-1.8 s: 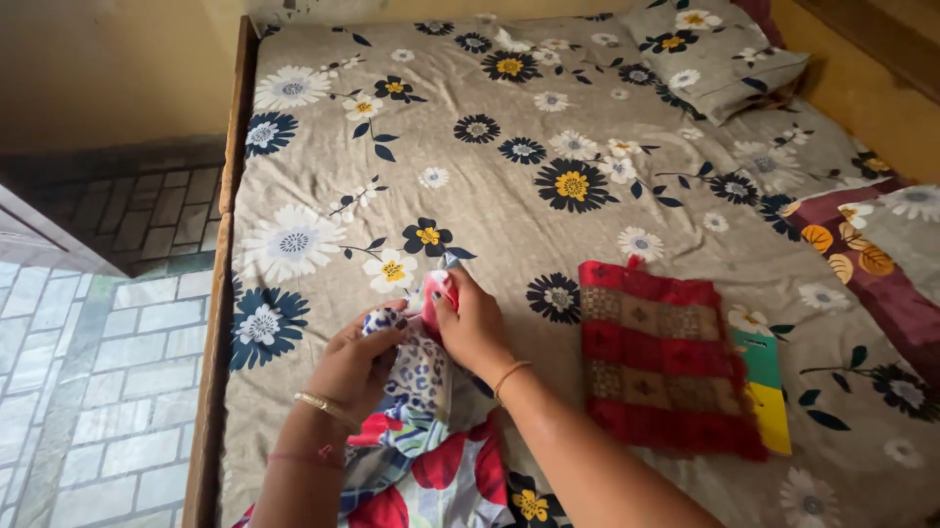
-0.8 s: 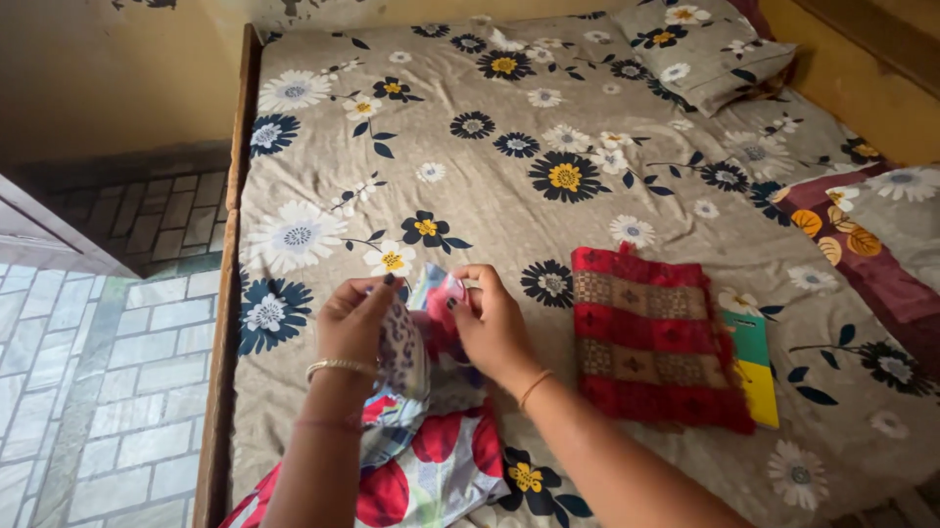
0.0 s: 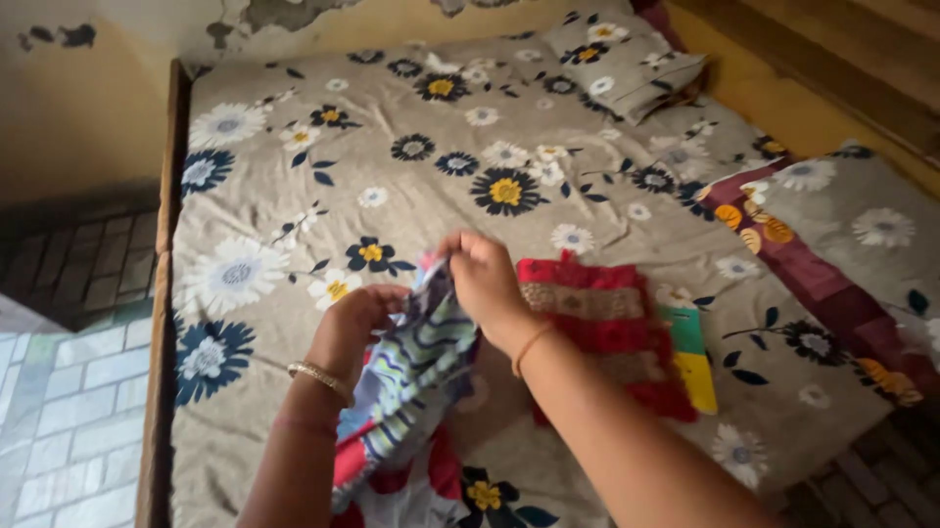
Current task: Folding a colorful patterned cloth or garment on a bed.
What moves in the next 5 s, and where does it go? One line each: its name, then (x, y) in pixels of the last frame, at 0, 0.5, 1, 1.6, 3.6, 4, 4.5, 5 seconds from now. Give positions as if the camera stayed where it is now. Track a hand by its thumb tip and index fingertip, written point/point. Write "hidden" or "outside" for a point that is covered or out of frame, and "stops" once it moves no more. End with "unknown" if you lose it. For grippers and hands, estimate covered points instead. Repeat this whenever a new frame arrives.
colorful patchwork cloth with red tulips: (404, 396) (448, 277) (363, 292) (404, 299) (391, 383) (381, 335) (379, 337) (357, 299)
left hand: (376, 300)/(397, 289) (332, 275)/(311, 270) (106, 231)/(89, 230) (270, 279)/(290, 263) unknown
right hand: (447, 263)/(433, 261) (524, 57)/(500, 55) (471, 176)/(470, 161) (400, 211)/(395, 166) (528, 434)/(516, 431) (461, 318)/(464, 305) (434, 284)/(452, 278) (450, 208)/(447, 207)

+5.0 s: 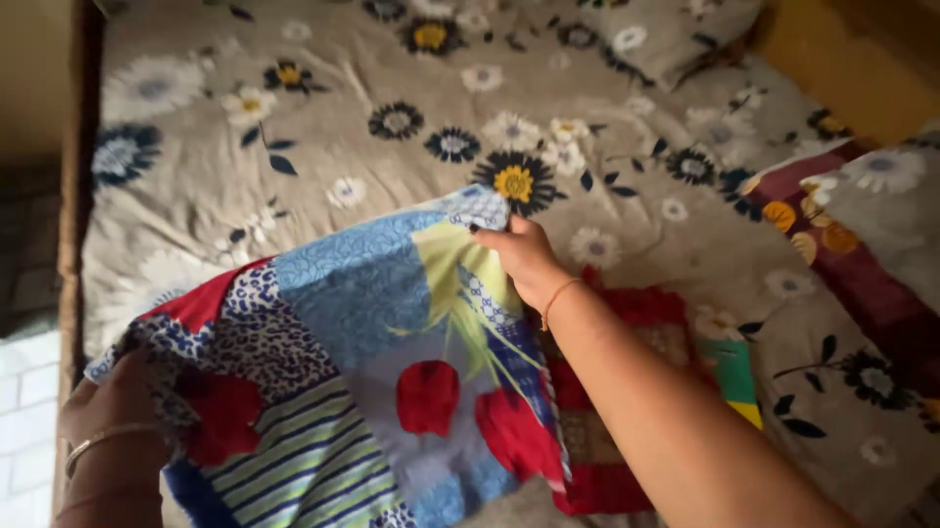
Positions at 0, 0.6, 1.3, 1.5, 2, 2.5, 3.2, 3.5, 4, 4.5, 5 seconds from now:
colorful patchwork cloth with red tulips: (345, 359) (305, 361) (328, 365) (351, 314) (258, 232) (312, 399) (327, 391) (328, 386) (330, 360) (344, 342) (346, 373)
left hand: (140, 346)/(137, 347) outside unknown
right hand: (477, 230)/(472, 225) (560, 243)/(531, 187) (567, 230)/(569, 228) (550, 208)/(543, 203) (538, 234)/(526, 220) (489, 432)/(473, 425) (470, 409)/(476, 389) (500, 386)/(503, 379) (433, 300)/(446, 284) (454, 258)/(460, 259) (405, 301)/(391, 278)

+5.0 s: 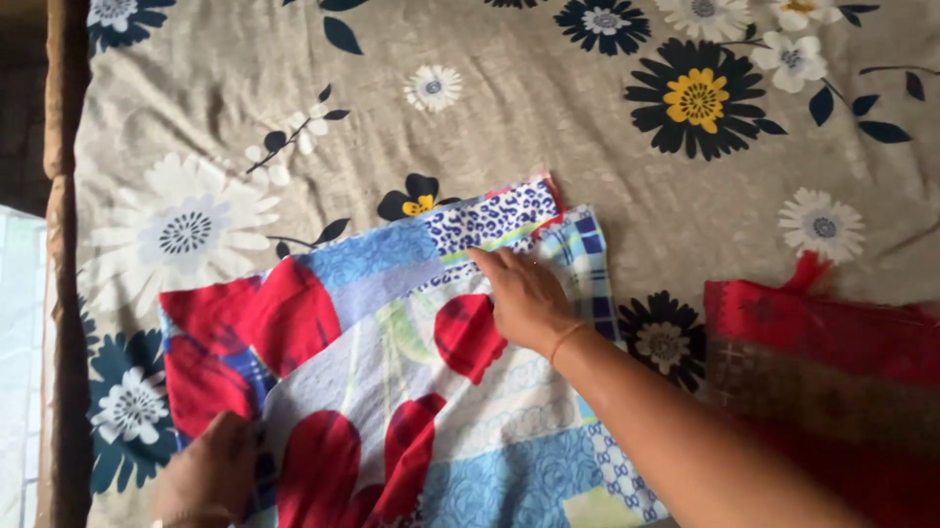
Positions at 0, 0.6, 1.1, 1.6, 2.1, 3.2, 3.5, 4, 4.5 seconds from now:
colorful patchwork cloth with red tulips: (404, 381) (404, 383) (393, 382) (384, 435) (376, 426) (372, 392) (348, 407) (351, 432) (409, 490)
left hand: (252, 430)/(226, 425) (210, 358)/(155, 342) outside outside outside outside/(425, 468) outside/(407, 494) outside outside
right hand: (500, 292)/(482, 254) (451, 328)/(442, 291) outside outside outside (520, 259)/(524, 244) (546, 308)/(563, 282) (575, 468)/(559, 463) outside

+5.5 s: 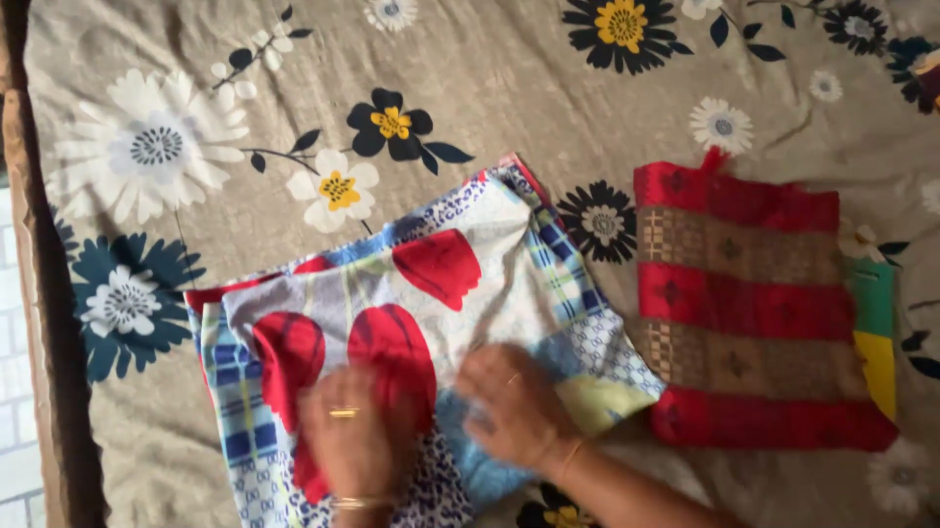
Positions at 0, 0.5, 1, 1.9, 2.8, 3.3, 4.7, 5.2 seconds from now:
colorful patchwork cloth with red tulips: (419, 352) (402, 382) (384, 395) (400, 392) (411, 351) (411, 329) (400, 393) (478, 361)
left hand: (386, 400)/(362, 368) (405, 481)/(386, 433) outside/(375, 474) (328, 359)/(292, 325) (480, 305)/(426, 264) (449, 290)/(395, 266) (256, 468)/(188, 474) (585, 403)/(529, 320)
right hand: (474, 407)/(467, 368) (478, 479)/(468, 410) (524, 462)/(508, 441) (465, 338)/(470, 281) (509, 236)/(515, 218) (505, 209)/(511, 183) (404, 495)/(404, 429) (566, 285)/(528, 298)

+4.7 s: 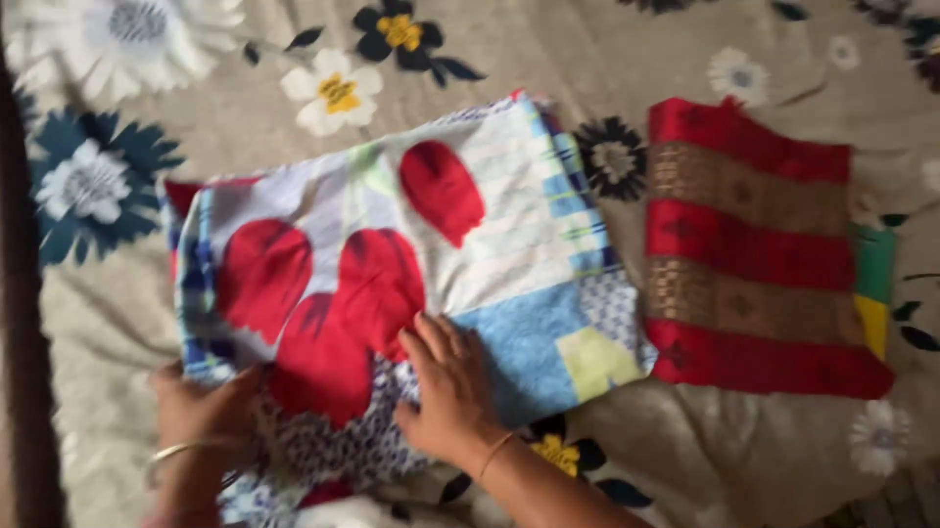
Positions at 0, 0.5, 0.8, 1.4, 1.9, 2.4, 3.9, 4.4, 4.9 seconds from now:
colorful patchwork cloth with red tulips: (404, 301) (525, 256) (545, 239) (569, 226) (589, 239) (551, 231) (523, 254) (520, 271) (539, 237)
left hand: (248, 366)/(175, 367) (601, 306)/(546, 225) (618, 344)/(575, 276) (564, 319)/(522, 277) (554, 323)/(514, 279) (483, 320)/(426, 286) (459, 302)/(398, 281) (444, 357)/(430, 346) unknown
right hand: (405, 393)/(409, 326) (590, 188)/(546, 207) (525, 232)/(531, 202) (579, 256)/(612, 209) (630, 315)/(633, 261) (532, 303)/(561, 255) (569, 272)/(625, 230) (573, 316)/(595, 281) (626, 292)/(617, 277)

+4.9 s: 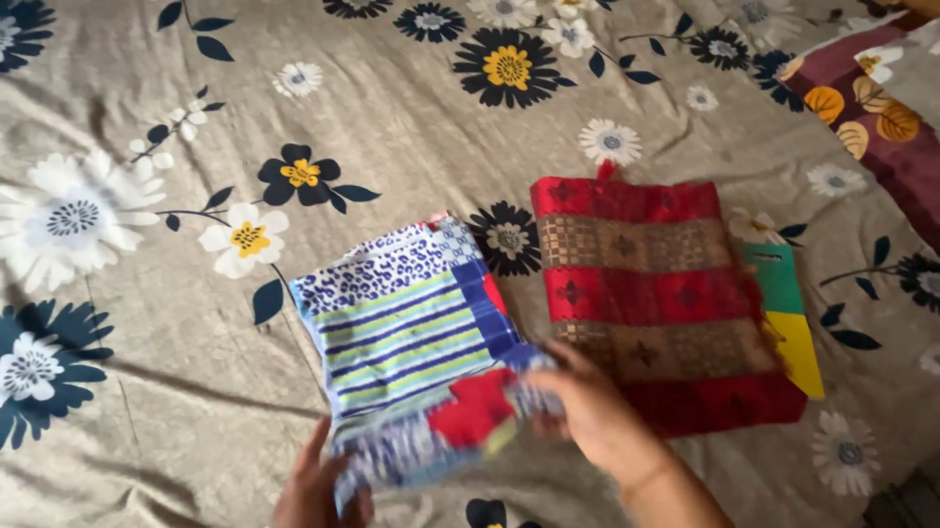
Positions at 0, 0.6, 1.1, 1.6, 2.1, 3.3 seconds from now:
colorful patchwork cloth with red tulips: (411, 352) (392, 278) (400, 276) (424, 287) (500, 299) (500, 299)
red and tan striped cloth: (654, 298) (654, 298) (654, 298) (654, 298) (645, 288) (729, 322)
right hand: (529, 371)/(529, 355) (405, 327)/(394, 275) (416, 328)/(418, 265) (489, 352)/(512, 296) (632, 395)/(646, 333) (913, 419)/outside

